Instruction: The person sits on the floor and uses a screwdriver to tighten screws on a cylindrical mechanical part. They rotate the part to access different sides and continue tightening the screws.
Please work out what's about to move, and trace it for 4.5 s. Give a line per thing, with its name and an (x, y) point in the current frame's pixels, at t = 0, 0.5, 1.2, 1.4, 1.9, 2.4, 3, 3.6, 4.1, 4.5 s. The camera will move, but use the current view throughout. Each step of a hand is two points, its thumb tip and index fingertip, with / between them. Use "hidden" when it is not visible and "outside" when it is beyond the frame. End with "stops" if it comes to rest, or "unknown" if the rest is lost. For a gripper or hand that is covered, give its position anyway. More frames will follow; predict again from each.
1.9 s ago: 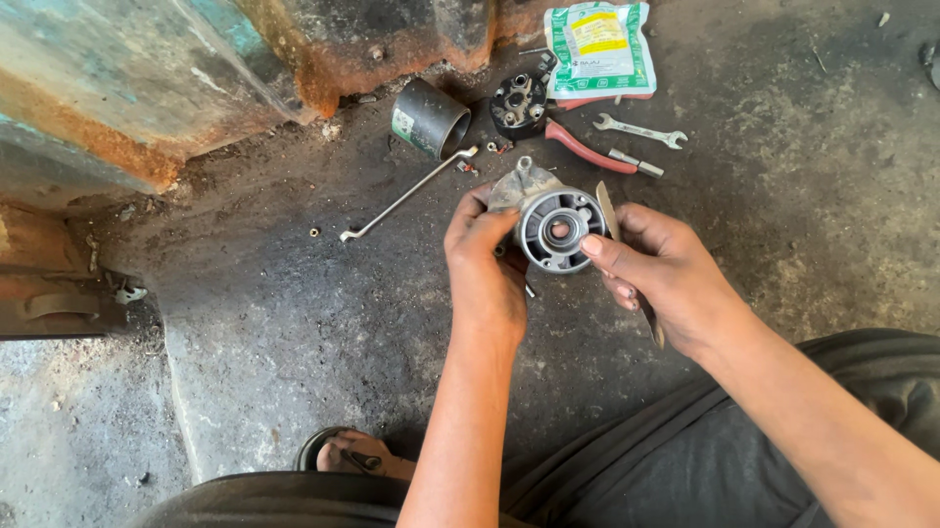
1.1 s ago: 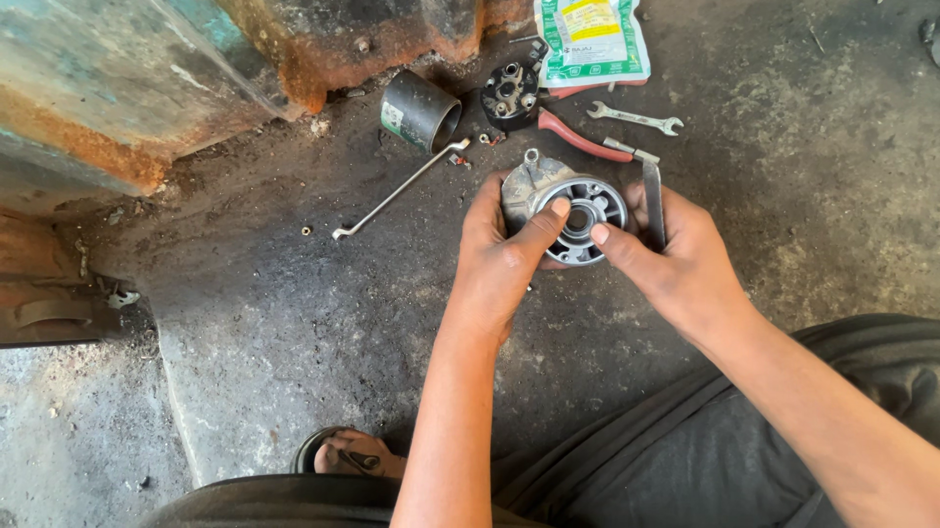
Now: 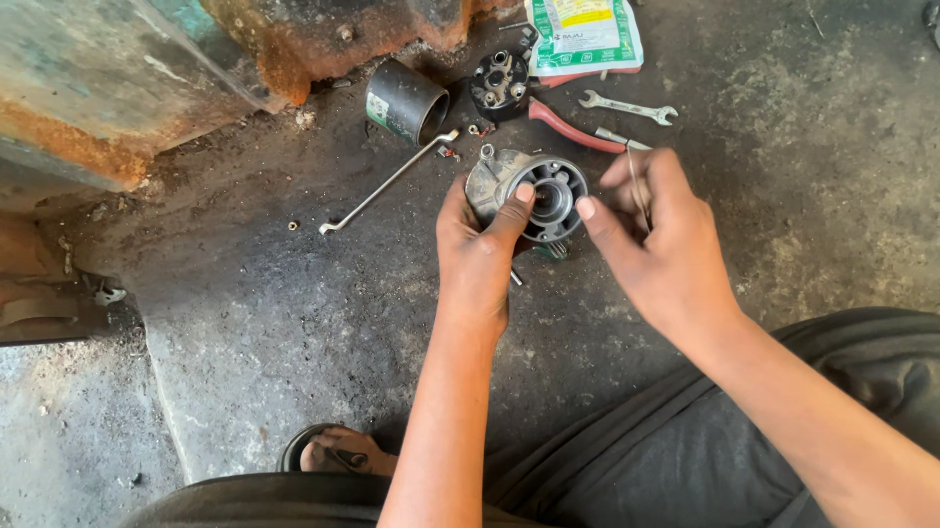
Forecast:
round silver metal motor housing: (532, 195) (538, 192) (538, 191) (537, 197) (522, 204) (503, 185) (448, 192) (491, 166) (507, 166) (508, 170)
flat metal file blade: (640, 198) (583, 227) (578, 227) (572, 232) (666, 177) (637, 168) (608, 266) stops
green-handled screwdriver: hidden hidden hidden hidden (567, 256) (567, 256) (517, 238) (593, 203) (589, 197) (579, 202)
metal motor armature with geared shaft: (555, 249) (555, 249) (555, 249) (555, 249) (555, 249) (555, 249) (525, 206) (555, 189) stops
left hand: (525, 185)/(517, 167) (542, 191)/(529, 173) (548, 198)/(534, 182) (545, 211)/(535, 186) (512, 199)/(499, 187) (495, 179)/(482, 165) (430, 184)/(417, 174) (479, 172)/(457, 149) (497, 168)/(472, 138) (504, 173)/(477, 147)
right hand: (586, 207)/(610, 189) (565, 234)/(562, 210) (567, 241)/(571, 218) (570, 249)/(574, 221) (644, 200)/(633, 174) (617, 196)/(621, 160) (538, 260)/(542, 252) (609, 227)/(631, 203) (601, 213)/(587, 188) (591, 218)/(581, 195)

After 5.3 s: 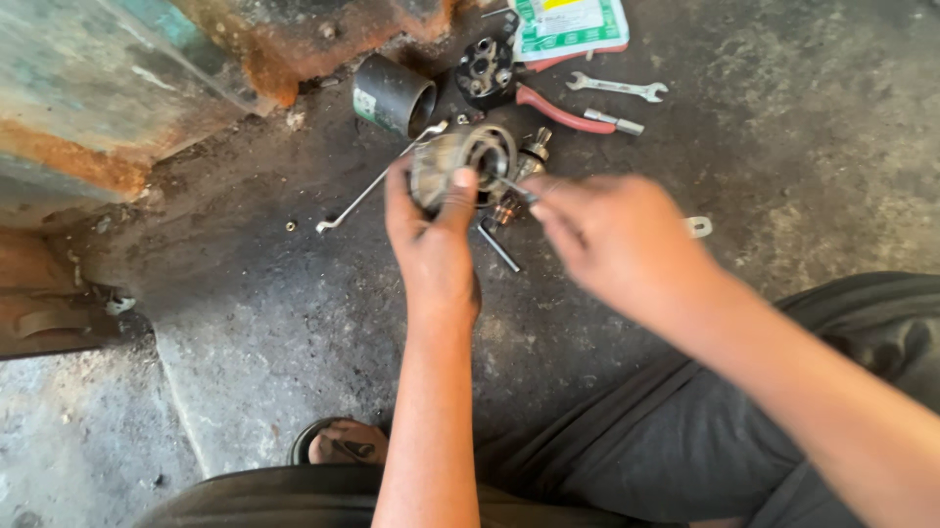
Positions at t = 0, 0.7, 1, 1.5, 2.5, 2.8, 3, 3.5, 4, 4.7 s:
round silver metal motor housing: (468, 166) (477, 178) (443, 172) (471, 200) (483, 211) (486, 189) (496, 175) (481, 174) (477, 186) (501, 183)
green-handled screwdriver: (523, 194) (509, 206) (522, 229) (541, 212) (542, 239) (581, 164) (556, 201) (524, 241) (511, 236) (496, 234)
left hand: (464, 169)/(440, 148) (469, 178)/(451, 163) (426, 175)/(416, 165) (410, 179)/(432, 169) (411, 172)/(437, 174) (396, 176)/(424, 160) (415, 178)/(441, 157) (387, 175)/(441, 152) (425, 192)/(433, 183) (440, 174)/(456, 162)
right hand: (533, 208)/(524, 178) (528, 237)/(520, 200) (530, 245)/(525, 212) (564, 219)/(552, 196) (547, 258)/(541, 238) (586, 177)/(601, 148) (560, 212)/(578, 192) (523, 253)/(545, 231) (513, 243)/(514, 223) (522, 247)/(515, 230)

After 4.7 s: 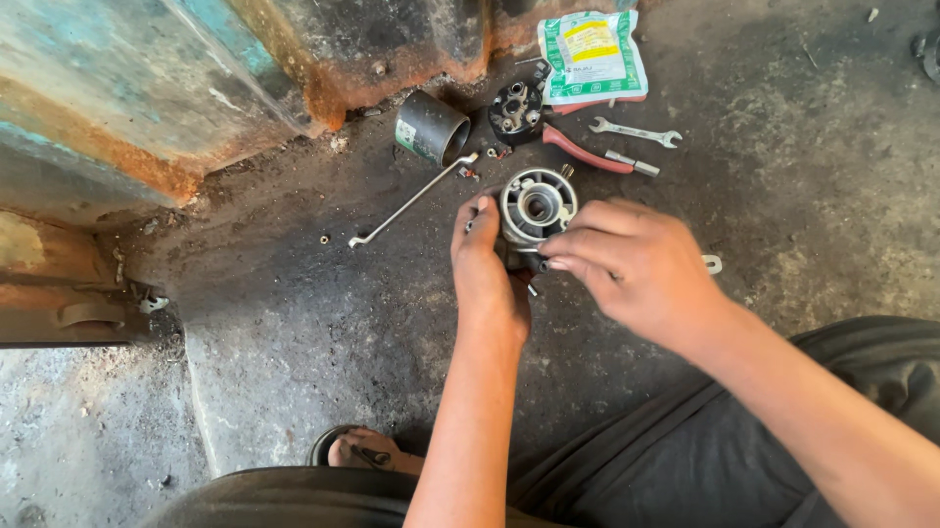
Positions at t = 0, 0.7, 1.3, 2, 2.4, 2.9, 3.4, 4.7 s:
round silver metal motor housing: (536, 211) (532, 206) (534, 208) (537, 207) (532, 212) (535, 208) (533, 204) (518, 203)
green-handled screwdriver: (543, 252) (575, 255) (574, 257) (576, 258) (569, 271) (581, 261) (584, 250) (583, 237)
right hand: (557, 269)/(552, 253) (556, 261)/(557, 246) (556, 263)/(561, 248) (558, 266)/(570, 252) (553, 276)/(560, 265) (565, 267)/(575, 254) (562, 263)/(569, 252) (568, 243)/(572, 228)

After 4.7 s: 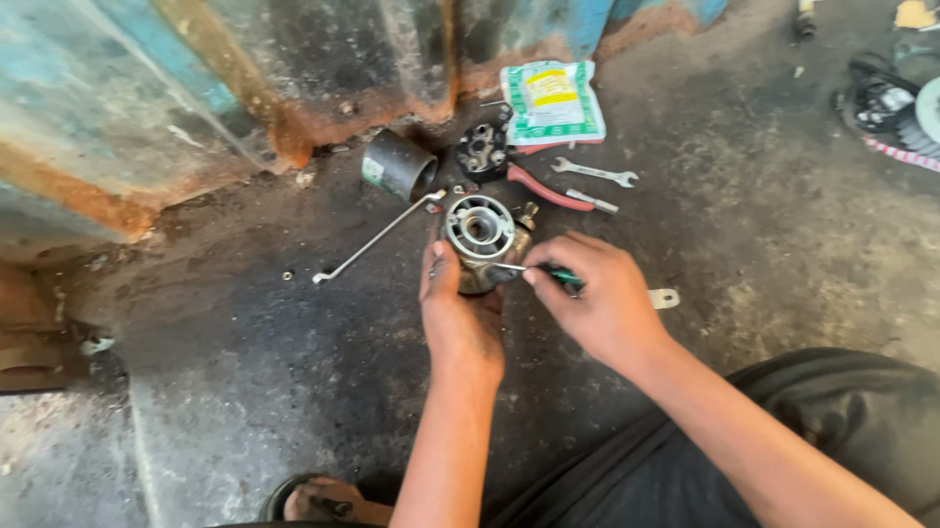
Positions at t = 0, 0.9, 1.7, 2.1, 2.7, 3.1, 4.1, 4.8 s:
round silver metal motor housing: (480, 236) (483, 237) (491, 234) (486, 240) (475, 227) (452, 217) (413, 248) (510, 196)
green-handled screwdriver: (543, 271) (540, 269) (533, 268) (536, 291) (518, 302) (589, 239) (579, 267) (552, 262)
left hand: (437, 241)/(445, 210) (432, 241)/(439, 206) (443, 234)/(445, 201) (442, 240)/(444, 209) (424, 231)/(431, 194) (414, 222)/(406, 183) (415, 274)/(396, 245) (476, 225)/(470, 200)
right hand: (529, 277)/(533, 262) (523, 276)/(525, 264) (532, 275)/(535, 264) (520, 295)/(530, 285) (507, 305)/(517, 298) (571, 239)/(582, 235) (564, 262)/(573, 255) (549, 275)/(559, 267)

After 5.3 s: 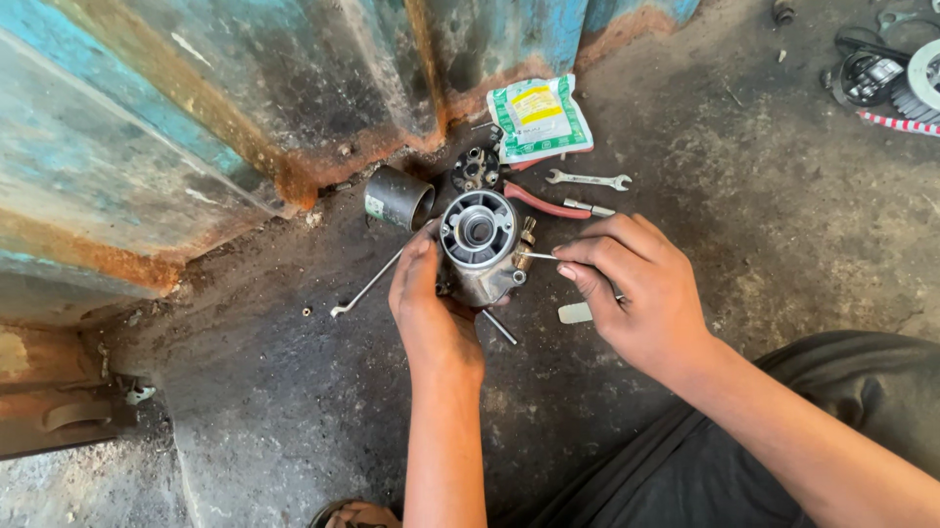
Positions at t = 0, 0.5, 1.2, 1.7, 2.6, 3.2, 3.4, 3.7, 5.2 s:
round silver metal motor housing: (480, 242) (489, 252) (508, 256) (514, 262) (547, 257) (539, 264) (534, 263) (518, 249) (485, 225)
green-handled screwdriver: (558, 258) (555, 269) (555, 285) (580, 250) (596, 274) (580, 291) (582, 290) (587, 269) (571, 260)
left hand: (427, 247)/(443, 220) (442, 239)/(459, 224) (487, 266)/(518, 271) (492, 266)/(529, 270) (496, 257)/(512, 220) (495, 243)/(512, 228) (488, 242)/(508, 229) (466, 235)/(486, 206) (489, 253)/(475, 229)
right hand: (564, 270)/(566, 257) (558, 277)/(563, 266) (542, 294)/(556, 280) (563, 249)/(574, 244) (582, 234)/(576, 264) (568, 260)/(570, 288) (558, 262)/(562, 297) (579, 235)/(567, 262) (557, 261)/(563, 256)

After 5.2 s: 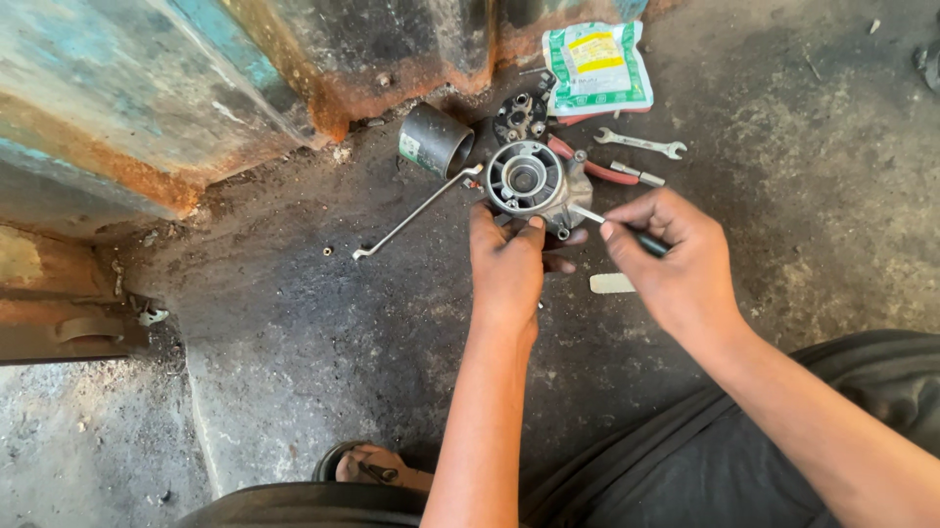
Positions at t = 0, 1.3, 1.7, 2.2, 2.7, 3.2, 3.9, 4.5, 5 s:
round silver metal motor housing: (533, 183) (536, 172) (526, 168) (552, 163) (542, 158) (547, 155) (537, 148) (534, 160) (533, 158)
green-handled screwdriver: (624, 230) (593, 219) (595, 221) (610, 214) (607, 209) (614, 201) (602, 194) (606, 202) (589, 221)
left hand: (535, 214)/(521, 187) (537, 211)/(519, 181) (526, 206)/(497, 168) (551, 208)/(529, 168) (543, 202)/(519, 166) (556, 205)/(515, 162) (539, 205)/(492, 158) (538, 208)/(508, 170) (537, 204)/(498, 155)
right hand: (608, 230)/(615, 225) (595, 231)/(599, 220) (601, 230)/(605, 230) (619, 225)/(620, 221) (615, 219)/(615, 216) (619, 212)/(624, 206) (608, 217)/(613, 214) (612, 216)/(611, 215) (597, 231)/(597, 231)

